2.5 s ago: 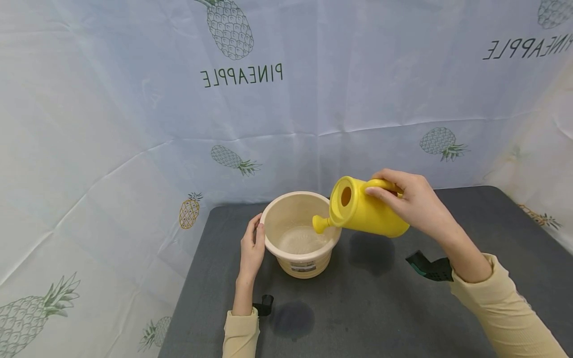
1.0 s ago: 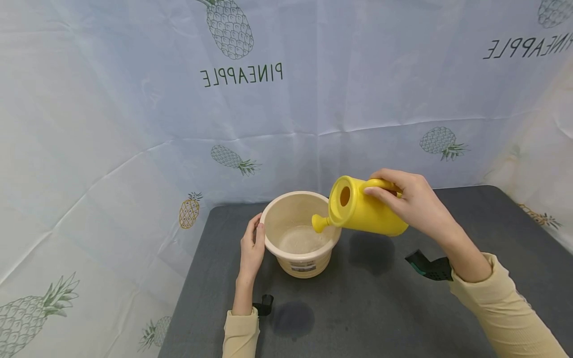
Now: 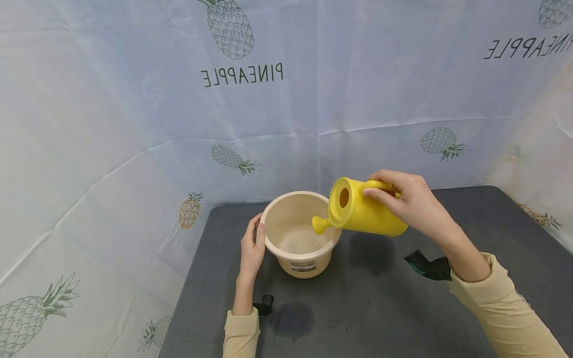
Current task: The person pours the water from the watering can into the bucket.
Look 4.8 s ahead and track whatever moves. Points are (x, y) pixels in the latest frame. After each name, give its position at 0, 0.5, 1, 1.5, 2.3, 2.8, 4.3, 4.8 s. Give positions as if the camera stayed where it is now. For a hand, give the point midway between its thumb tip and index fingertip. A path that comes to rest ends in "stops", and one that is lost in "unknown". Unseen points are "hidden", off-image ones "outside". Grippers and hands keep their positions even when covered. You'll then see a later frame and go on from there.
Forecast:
yellow watering can: (367, 207) (367, 209) (369, 210) (371, 214) (370, 219) (372, 222) (380, 229) (379, 230)
right hand: (367, 196) (367, 197) (376, 195) (391, 200) (398, 209) (404, 215) (416, 229) (416, 229)

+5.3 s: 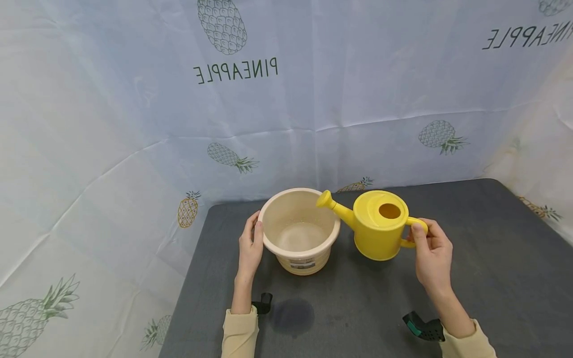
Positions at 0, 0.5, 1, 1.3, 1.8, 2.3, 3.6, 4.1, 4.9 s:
yellow watering can: (380, 226) (385, 227) (390, 229) (391, 230) (388, 230) (384, 232) (379, 233) stops
right hand: (415, 226) (421, 230) (424, 235) (423, 236) (418, 237) (411, 238) (407, 244) stops

